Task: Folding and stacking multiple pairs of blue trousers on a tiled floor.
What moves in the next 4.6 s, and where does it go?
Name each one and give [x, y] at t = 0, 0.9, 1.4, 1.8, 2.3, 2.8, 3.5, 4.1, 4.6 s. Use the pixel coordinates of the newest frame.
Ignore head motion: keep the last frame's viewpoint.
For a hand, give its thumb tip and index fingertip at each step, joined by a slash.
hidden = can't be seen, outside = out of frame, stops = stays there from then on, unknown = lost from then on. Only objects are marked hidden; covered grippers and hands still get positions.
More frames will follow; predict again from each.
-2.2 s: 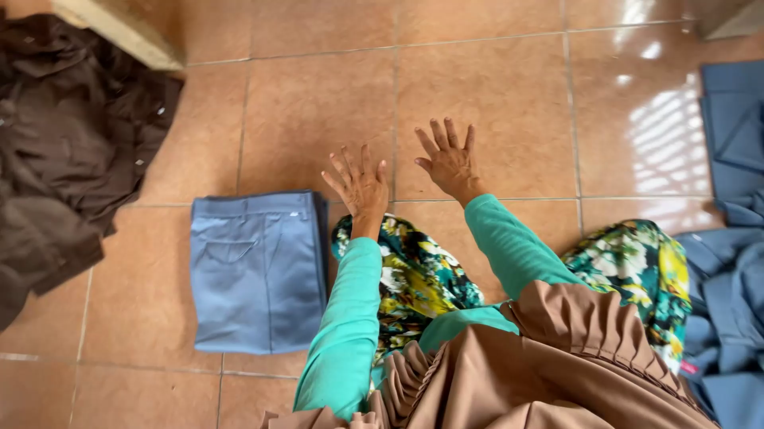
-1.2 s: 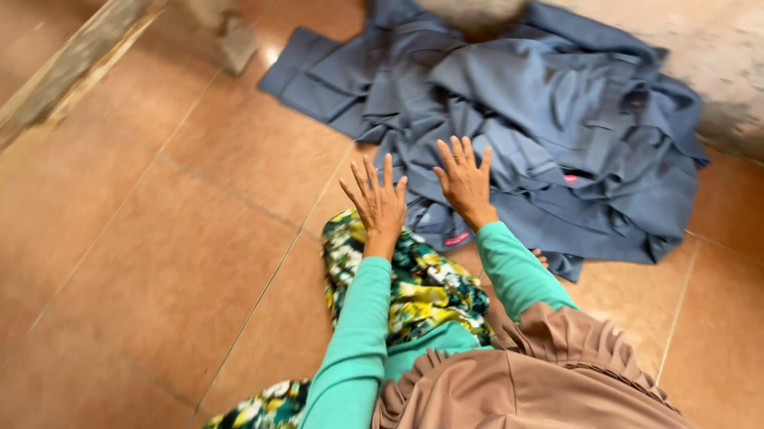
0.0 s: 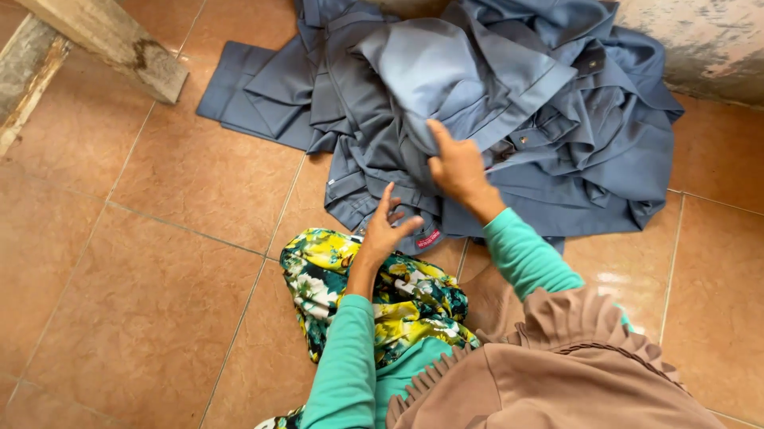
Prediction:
blue trousers: [460, 89] [429, 133] [398, 130] [356, 152] [362, 150] [304, 186] [287, 201] [291, 208] [276, 252]
left hand: [421, 222]/[388, 184] [321, 218]/[352, 209] [342, 223]/[308, 210] [304, 288]/[308, 278] [317, 317]/[325, 310] [213, 340]/[222, 347] [213, 360]/[222, 361] [219, 350]/[216, 367] outside
right hand: [439, 163]/[431, 124] [490, 185]/[479, 167] [418, 131]/[385, 54] unknown

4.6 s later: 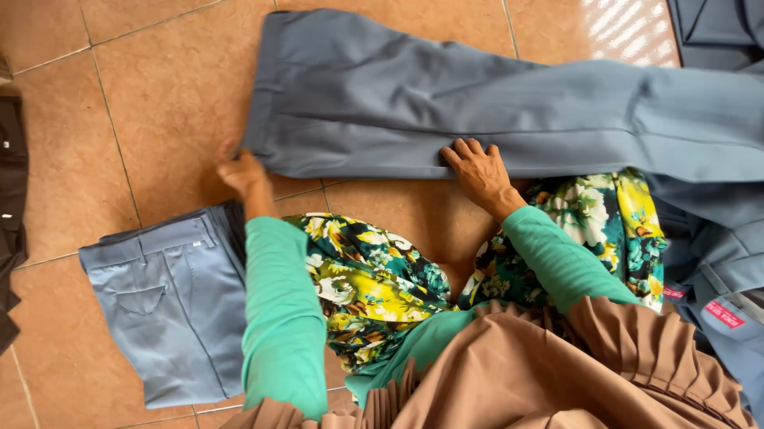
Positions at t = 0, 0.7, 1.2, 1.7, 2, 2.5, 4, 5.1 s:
blue trousers: [513, 117] [518, 109] [522, 110] [517, 105] [491, 104] [440, 109] [416, 102] [417, 113]
left hand: [243, 148]/[230, 140] [394, 145]/[399, 139] [407, 179]/[402, 154] [390, 158]/[388, 155] [323, 136]/[325, 132] [281, 156]/[263, 152] [303, 94]/[302, 107] [382, 180]/[386, 193]
right hand: [465, 166]/[445, 151] [458, 132]/[455, 120] [498, 143]/[499, 143] [479, 164]/[482, 149] [489, 141]/[489, 139] [472, 169]/[464, 150] [465, 146]/[479, 140] [647, 148]/[630, 130]

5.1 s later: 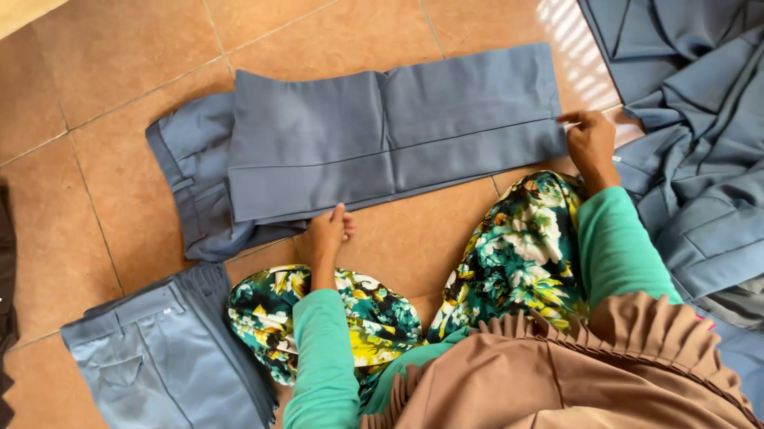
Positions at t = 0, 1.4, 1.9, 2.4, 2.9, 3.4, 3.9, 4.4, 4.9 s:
blue trousers: [364, 141] [398, 127] [419, 126] [474, 117] [408, 130] [387, 138] [376, 145] [390, 143] [387, 145]
left hand: [346, 207]/[353, 218] [400, 194]/[403, 169] [429, 196]/[438, 163] [472, 175]/[477, 158] [406, 162]/[395, 158] [283, 216]/[284, 228] [248, 202]/[226, 201] [263, 220]/[229, 220] [394, 200]/[390, 179]
right hand: [578, 133]/[559, 120] [558, 126]/[584, 120] [654, 73]/[652, 67] [697, 81]/[728, 19] [460, 157]/[463, 123] [459, 177]/[460, 139] [460, 182]/[464, 147] [493, 156]/[496, 135] [529, 150]/[543, 141]

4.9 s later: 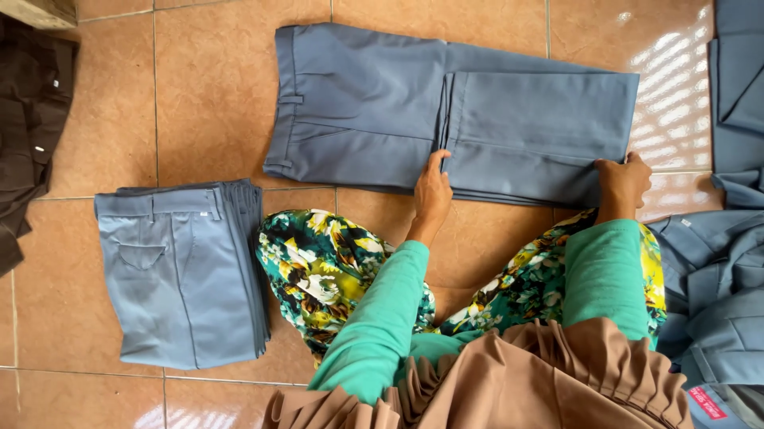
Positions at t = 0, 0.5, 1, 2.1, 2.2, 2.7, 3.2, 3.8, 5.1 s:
blue trousers: [451, 119] [520, 127] [452, 128] [420, 122] [405, 128] [436, 85] [444, 98] [428, 140] [184, 301]
left hand: [443, 179]/[445, 156] [489, 201]/[488, 175] [369, 141]/[384, 145] [374, 167]/[372, 168] [362, 167]/[365, 162] [442, 102]/[453, 111] [427, 166]/[430, 188] [407, 191]/[389, 181] [235, 355]/[209, 363]
right hand: [600, 163]/[618, 157] [705, 139]/[709, 101] [426, 153]/[435, 103] [459, 203]/[467, 146] [460, 199]/[454, 152] [469, 156]/[457, 164] [477, 158]/[461, 167] [533, 125]/[536, 138] [232, 225]/[240, 194]

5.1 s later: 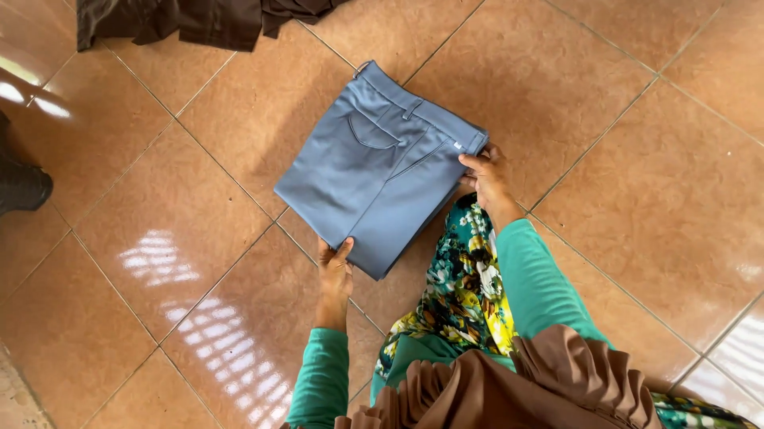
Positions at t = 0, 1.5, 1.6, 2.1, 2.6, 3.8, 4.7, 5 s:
left hand: [353, 238]/[324, 221] [491, 174]/[486, 144] [514, 181]/[512, 151] [603, 240]/[616, 211] [720, 414]/[760, 407] outside [692, 371]/[741, 387] outside/[749, 337]
right hand: [458, 156]/[478, 141] [498, 174]/[513, 145] [518, 184]/[537, 155] [606, 249]/[641, 228] [718, 409]/outside outside outside outside

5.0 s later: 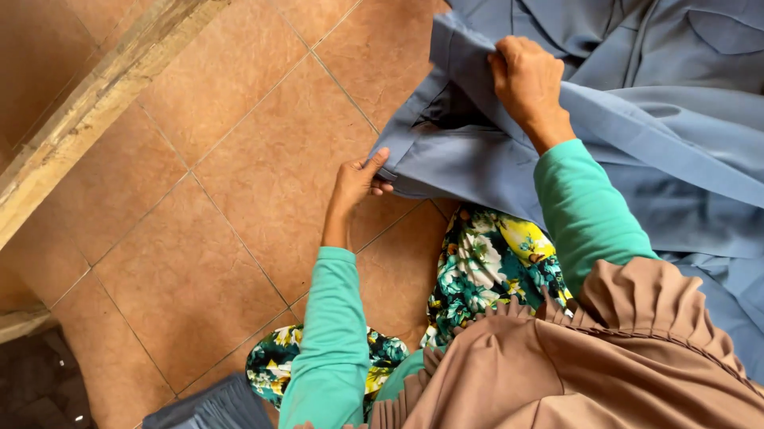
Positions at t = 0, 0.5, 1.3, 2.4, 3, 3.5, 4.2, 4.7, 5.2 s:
blue trousers: [579, 149] [557, 146] [520, 136] [337, 210] [282, 233] [269, 246] [250, 259] [262, 267] [287, 254]
left hand: [387, 155]/[388, 167] [389, 161]/[386, 163] [302, 132]/[283, 143] [244, 296]/[202, 292] [205, 314]/[207, 295] [298, 280]/[295, 259] [265, 293]/[261, 289] [310, 299]/[300, 289] [309, 299]/[293, 287]
right hand: [491, 59]/[499, 58] [426, 170]/[429, 167] [482, 180]/[481, 169] [311, 260]/[310, 256] [371, 234]/[362, 231] [401, 179]/[406, 156] [367, 175]/[373, 153] [394, 204]/[417, 187] [423, 168]/[435, 144]

